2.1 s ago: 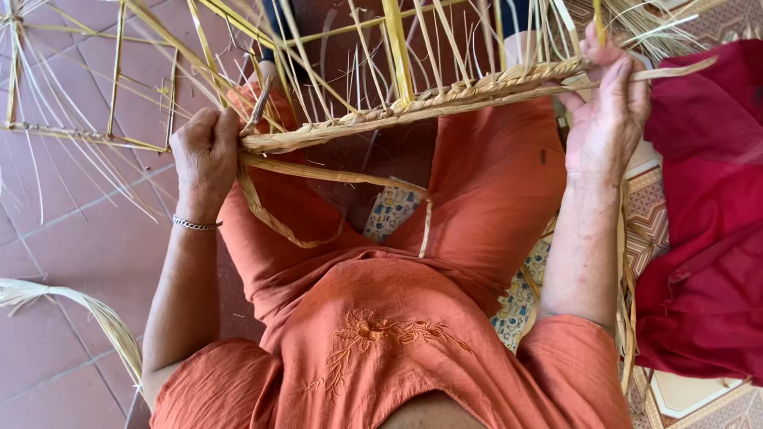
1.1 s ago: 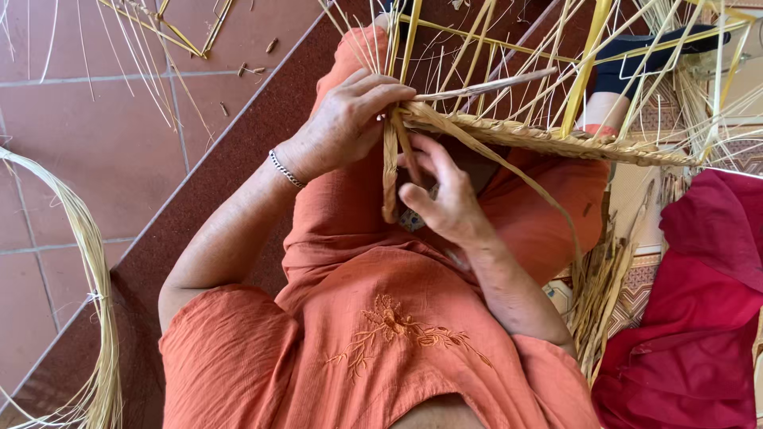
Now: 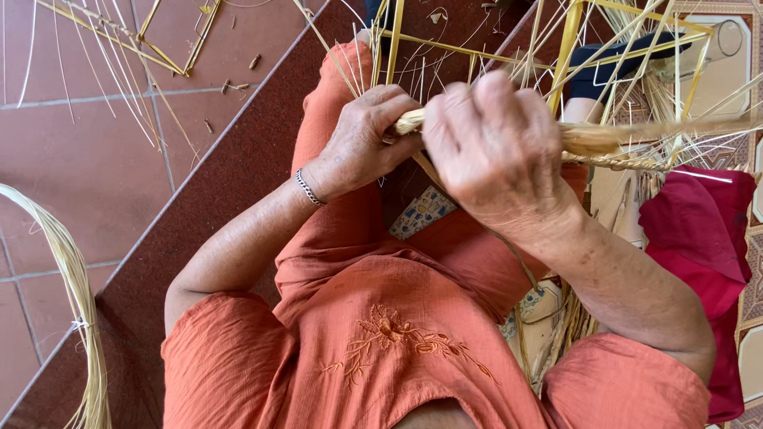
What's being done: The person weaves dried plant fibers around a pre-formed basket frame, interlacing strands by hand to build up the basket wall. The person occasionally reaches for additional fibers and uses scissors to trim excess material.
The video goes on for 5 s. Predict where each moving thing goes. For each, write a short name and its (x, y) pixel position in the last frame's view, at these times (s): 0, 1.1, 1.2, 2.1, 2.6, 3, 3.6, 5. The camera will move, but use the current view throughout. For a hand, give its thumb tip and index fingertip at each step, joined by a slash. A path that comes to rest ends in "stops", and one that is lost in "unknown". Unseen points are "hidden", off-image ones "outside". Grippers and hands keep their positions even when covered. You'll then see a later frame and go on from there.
left hand: (421, 140)/(418, 118) (391, 150)/(398, 134) (399, 130)/(396, 121) (411, 152)/(433, 113) (427, 143)/(440, 108) (415, 131)/(413, 126) (429, 101)/(443, 52) (441, 153)/(439, 138)
right hand: (453, 92)/(469, 103) (435, 115)/(460, 107) (439, 124)/(461, 124) (452, 153)/(460, 138) (464, 132)/(474, 136) (433, 121)/(471, 131) (448, 190)/(487, 170) (458, 138)/(487, 132)

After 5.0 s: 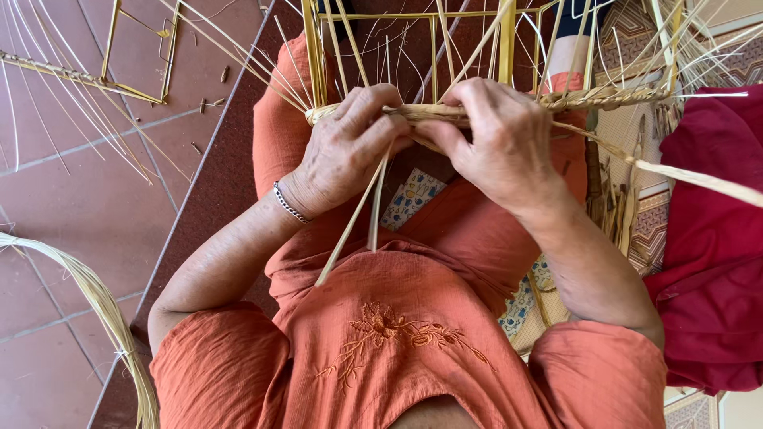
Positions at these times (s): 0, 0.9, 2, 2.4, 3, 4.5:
yellow basket frame with woven fiber wall: (489, 72) (493, 70) (491, 75) (488, 77) (501, 85) (519, 78)
left hand: (406, 138)/(399, 124) (427, 101)/(434, 80) (432, 115)/(433, 94) (421, 125)/(417, 110) (418, 88)/(411, 89) (426, 127)/(430, 119)
right hand: (424, 118)/(454, 105) (465, 134)/(471, 129) (510, 106)/(508, 109) (429, 97)/(465, 100) (581, 173)/(570, 177) (562, 160)/(575, 164)

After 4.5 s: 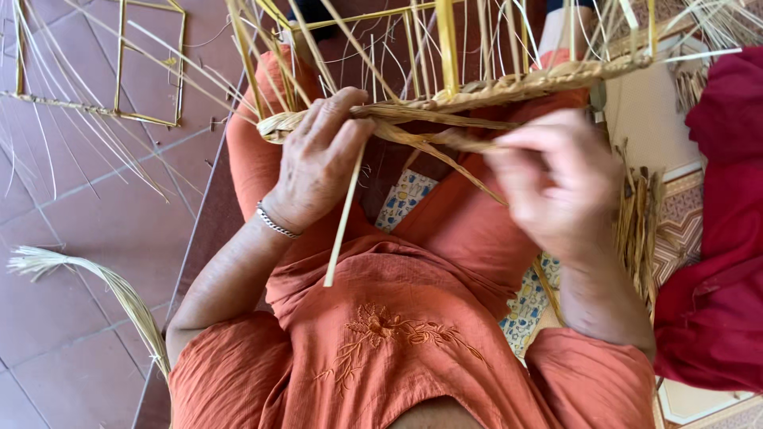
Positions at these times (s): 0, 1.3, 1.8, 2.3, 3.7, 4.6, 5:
yellow basket frame with woven fiber wall: (447, 69) (441, 64) (433, 66) (438, 58) (440, 62) (441, 59) (433, 56)
left hand: (364, 132)/(363, 124) (383, 90)/(384, 84) (413, 141)/(398, 117) (387, 130)/(384, 118) (411, 74)/(423, 56) (423, 119)/(419, 101) (416, 98)/(403, 94)
right hand: (504, 148)/(517, 151) (439, 153)/(448, 144) (453, 107)/(459, 107) (417, 88)/(437, 80) (479, 188)/(488, 173) (474, 126)/(482, 95) (431, 78)/(458, 75)

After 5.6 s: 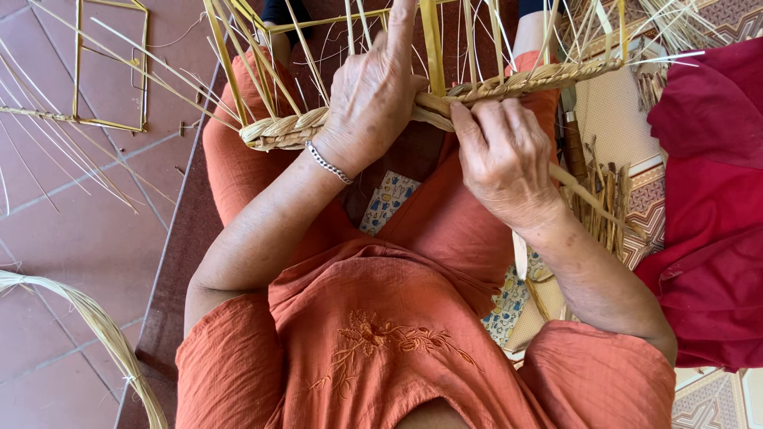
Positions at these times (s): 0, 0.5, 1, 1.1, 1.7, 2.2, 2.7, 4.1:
yellow basket frame with woven fiber wall: (429, 69) (421, 67) (411, 68) (408, 69) (413, 74) (414, 77) (408, 89) (442, 94)
left hand: (415, 78)/outside (424, 91)/(428, 76) (398, 77)/(368, 27) (402, 70)/(380, 38) (397, 109)/(400, 88) (407, 119)/(406, 92) (393, 128)/(400, 113) (404, 141)/(426, 134)
right hand: (463, 113)/(455, 95) (517, 79)/(486, 67) (446, 75)/(438, 66) (434, 57)/(427, 51) (420, 58)/(414, 27) (452, 115)/(465, 125) (481, 174)/(471, 171) (647, 206)/(658, 201)

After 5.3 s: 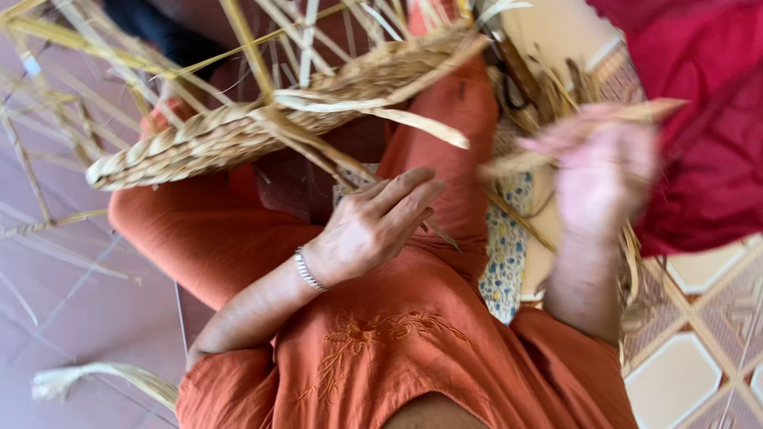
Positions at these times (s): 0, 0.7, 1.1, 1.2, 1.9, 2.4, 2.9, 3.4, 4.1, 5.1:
yellow basket frame with woven fiber wall: (274, 81) (269, 98) (271, 91) (268, 93) (271, 90) (261, 95) (271, 91) (275, 82) (265, 87) (268, 88)
dried tan fiber strand: (581, 135) (384, 87) (387, 80) hidden hidden hidden hidden hidden hidden hidden
left hand: (423, 215)/(430, 182) (293, 166)/(291, 140) (298, 124)/(290, 117) (299, 108)/(292, 98) (291, 86)/(251, 70) (339, 129)/(312, 108) (316, 92)/(299, 97) (332, 72)/(265, 13) (350, 143)/(347, 81) (335, 130)/(331, 121)
right hand: (616, 119)/(588, 115) (303, 108)/(313, 104) (315, 119)/(323, 101) (327, 115)/(333, 95) (327, 81)/(338, 78) (324, 98)/(317, 99) (334, 88)/(334, 94) (364, 150)/(378, 102) (367, 120)/(369, 95) (378, 113)/(384, 95)

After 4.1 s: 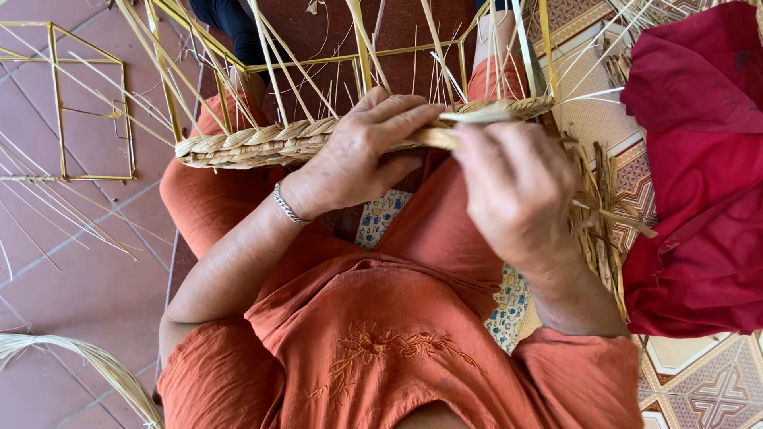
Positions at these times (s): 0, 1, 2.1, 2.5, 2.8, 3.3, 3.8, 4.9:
left hand: (416, 162)/(433, 107) (410, 148)/(412, 140) (422, 92)/(384, 10) (420, 106)/(435, 99) (450, 153)/(450, 122) (441, 123)/(430, 120) (439, 92)/(427, 84) (474, 134)/(475, 119)
right hand: (449, 147)/(460, 126) (450, 141)/(456, 126) (436, 162)/(473, 144) (493, 157)/(501, 132) (487, 133)/(503, 120) (472, 122)/(501, 109) (475, 127)/(487, 136) (493, 141)/(507, 129)

